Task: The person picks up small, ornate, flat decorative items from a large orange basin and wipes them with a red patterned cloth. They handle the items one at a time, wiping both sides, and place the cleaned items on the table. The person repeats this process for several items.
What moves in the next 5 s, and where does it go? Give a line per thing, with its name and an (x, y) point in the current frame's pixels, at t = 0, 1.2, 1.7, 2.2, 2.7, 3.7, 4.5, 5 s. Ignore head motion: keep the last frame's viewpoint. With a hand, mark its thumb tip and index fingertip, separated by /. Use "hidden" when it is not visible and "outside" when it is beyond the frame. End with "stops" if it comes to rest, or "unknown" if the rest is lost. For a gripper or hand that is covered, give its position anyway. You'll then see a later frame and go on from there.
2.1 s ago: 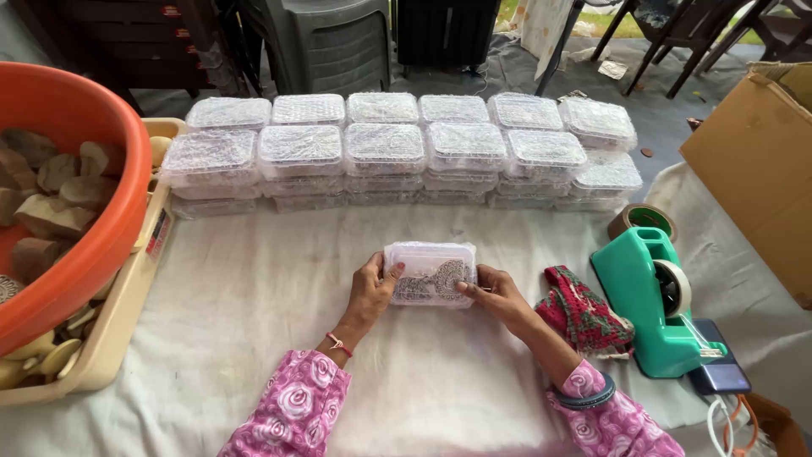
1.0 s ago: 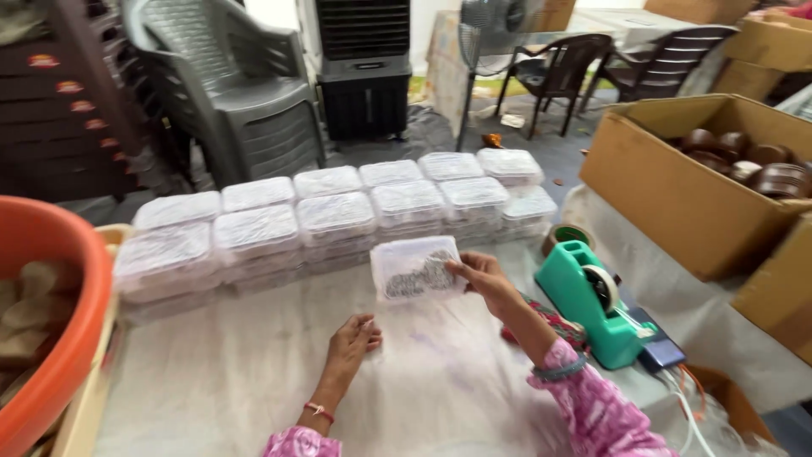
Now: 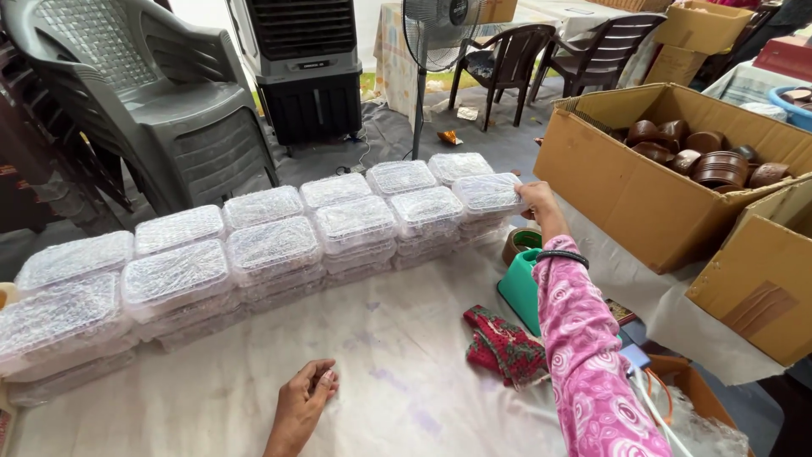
red patterned cloth: (505, 348) (505, 348) (505, 348) (505, 348) (505, 348) (375, 329) stops
left hand: (329, 372)/(333, 364) (334, 370)/(338, 364) (339, 367)/(341, 359) (340, 364)/(341, 355) (327, 381)/(329, 370) (306, 409)/(306, 379) outside outside
right hand: (514, 184)/(513, 190) (489, 186)/(511, 181) (500, 191)/(517, 187) (497, 189)/(509, 185) (392, 298)/(394, 276) (387, 323)/(374, 307) (386, 334)/(379, 314) (384, 334)/(377, 315)

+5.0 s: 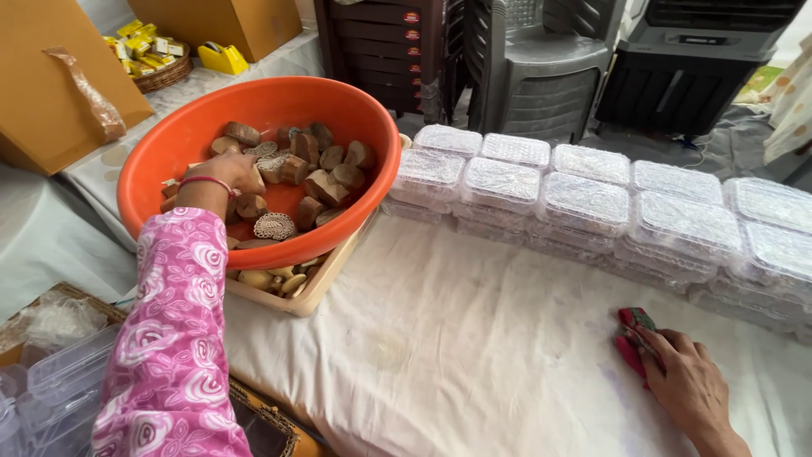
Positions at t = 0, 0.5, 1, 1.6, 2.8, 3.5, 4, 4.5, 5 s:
red patterned cloth: (636, 338) (631, 337) (634, 334) (655, 329) (586, 335) (619, 345) (618, 335) (588, 317) (590, 313)
carved wooden printing block: hidden (265, 181) (385, 176) (586, 338) (603, 322) (598, 308) (586, 314) (582, 309) (576, 316)
left hand: (262, 192)/(256, 160) (271, 188)/(256, 160) (385, 172)/(402, 149) (575, 339)/(598, 312) (588, 337)/(604, 278) (596, 317)/(601, 295) (578, 300)/(594, 309) (569, 285)/(603, 306) (565, 281)/(599, 308)
right hand: (643, 353)/(645, 331) (641, 349)/(643, 331) (647, 345)/(649, 327) (681, 335)/(686, 308) (586, 356)/(589, 336) (625, 331)/(626, 318) (624, 338)/(633, 323) (595, 357)/(586, 334) (590, 350)/(586, 328)

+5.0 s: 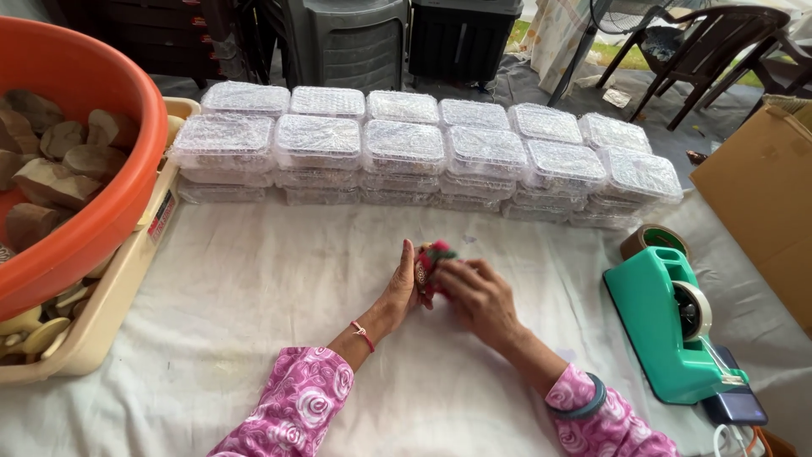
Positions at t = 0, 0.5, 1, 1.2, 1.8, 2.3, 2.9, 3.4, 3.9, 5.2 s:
red patterned cloth: (436, 260) (459, 253) (470, 277) (475, 275) (449, 261) (485, 270) (488, 275) (467, 277) (471, 281) (430, 300)
carved wooden printing block: (421, 269) (431, 262) (442, 273) (444, 272) (434, 270) (454, 279) (457, 277) (441, 259) (438, 253) (430, 260)
left hand: (403, 239)/(440, 255) (416, 244)/(433, 256) (456, 286)/(449, 265) (456, 289)/(449, 260) (436, 289)/(428, 239) (453, 294)/(444, 235) (453, 289)/(458, 247) (440, 268)/(435, 248) (436, 261)/(426, 242) (422, 256)/(430, 237)
right hand: (439, 298)/(430, 279) (468, 279)/(456, 260) (463, 270)/(459, 258) (466, 268)/(467, 258) (457, 281)/(454, 263) (487, 256)/(488, 247) (487, 261)/(483, 255) (469, 266)/(464, 247) (470, 270)/(471, 259) (445, 323)/(431, 308)

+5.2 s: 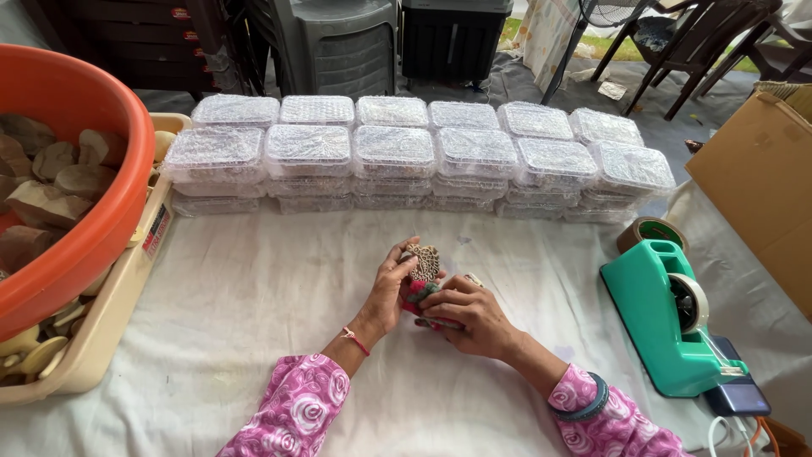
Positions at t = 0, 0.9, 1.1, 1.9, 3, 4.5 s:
red patterned cloth: (424, 302) (463, 282) (464, 277) (462, 285) (453, 285) (452, 279)
carved wooden printing block: (422, 263) (437, 259) (440, 259) (437, 252) (428, 260) (426, 252)
left hand: (414, 259)/(422, 239) (428, 264)/(422, 256) (440, 276)/(427, 264) (440, 274)/(432, 241) (432, 272)/(425, 239) (409, 254)/(416, 239)
right hand: (439, 325)/(424, 311) (456, 287)/(459, 251) (455, 277)/(460, 243) (458, 276)/(458, 252) (453, 288)/(453, 251) (464, 294)/(448, 260)

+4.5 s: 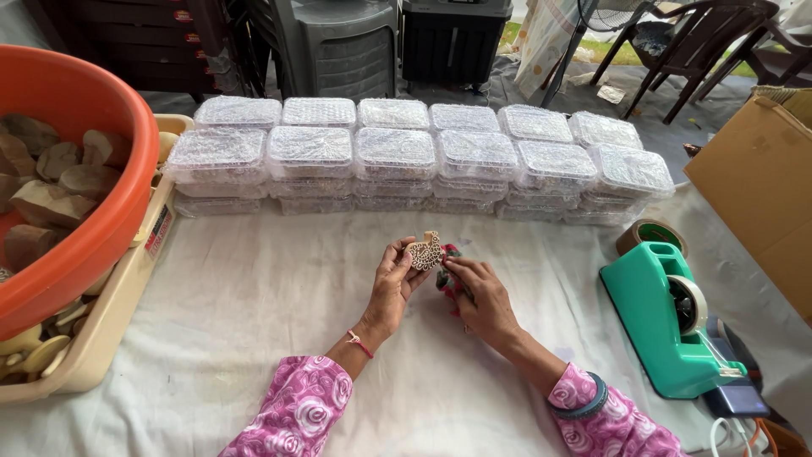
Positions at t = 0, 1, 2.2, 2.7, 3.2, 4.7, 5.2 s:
red patterned cloth: (450, 279) (451, 293) (462, 281) (444, 304) (465, 273) (460, 295) (446, 315)
carved wooden printing block: (424, 253) (431, 264) (440, 261) (428, 254) (424, 252) (439, 262) (433, 253)
left hand: (407, 254)/(414, 239) (414, 256)/(422, 247) (443, 282)/(433, 251) (432, 273)/(420, 246) (430, 271)/(419, 243) (435, 280)/(434, 254) (430, 274)/(423, 246)
right hand: (462, 294)/(446, 260) (457, 291)/(451, 260) (461, 275)/(460, 251) (448, 302)/(441, 271) (473, 290)/(463, 261) (459, 274)/(455, 256) (445, 290)/(437, 285)

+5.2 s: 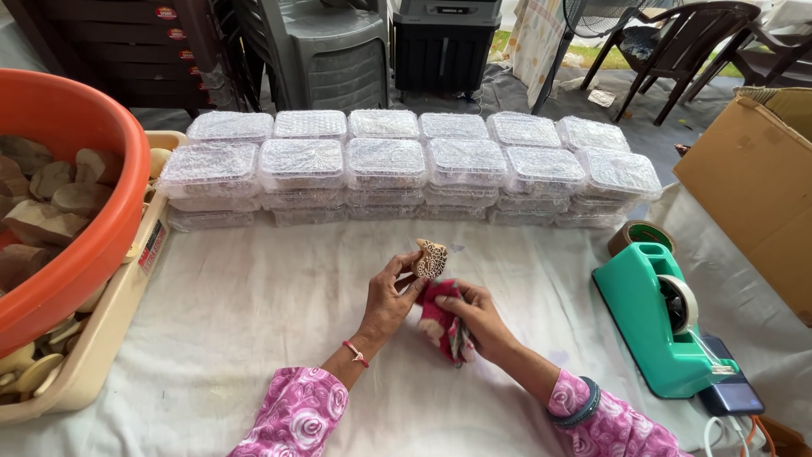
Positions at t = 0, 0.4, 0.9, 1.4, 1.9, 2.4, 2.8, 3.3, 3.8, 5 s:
red patterned cloth: (444, 320) (474, 285) (458, 302) (464, 310) (471, 315) (470, 318) (470, 319) (462, 319) (459, 319) (457, 308)
carved wooden printing block: (430, 259) (430, 270) (434, 269) (437, 275) (449, 287) (453, 288) (448, 288) (438, 283) (426, 273) (421, 264)
left hand: (428, 279)/(421, 252) (415, 271)/(413, 254) (434, 284)/(430, 250) (449, 299)/(432, 246) (447, 309)/(446, 264) (454, 315)/(451, 271) (451, 313)/(449, 270) (443, 308)/(436, 267) (434, 294)/(421, 256) (418, 271)/(418, 258)
right hand: (443, 296)/(435, 291) (478, 271)/(475, 256) (448, 283)/(441, 265) (457, 282)/(446, 264) (471, 275)/(446, 267) (478, 283)/(446, 277) (465, 286)/(447, 273) (455, 285)/(442, 279) (462, 272)/(445, 274) (454, 282)/(447, 263)

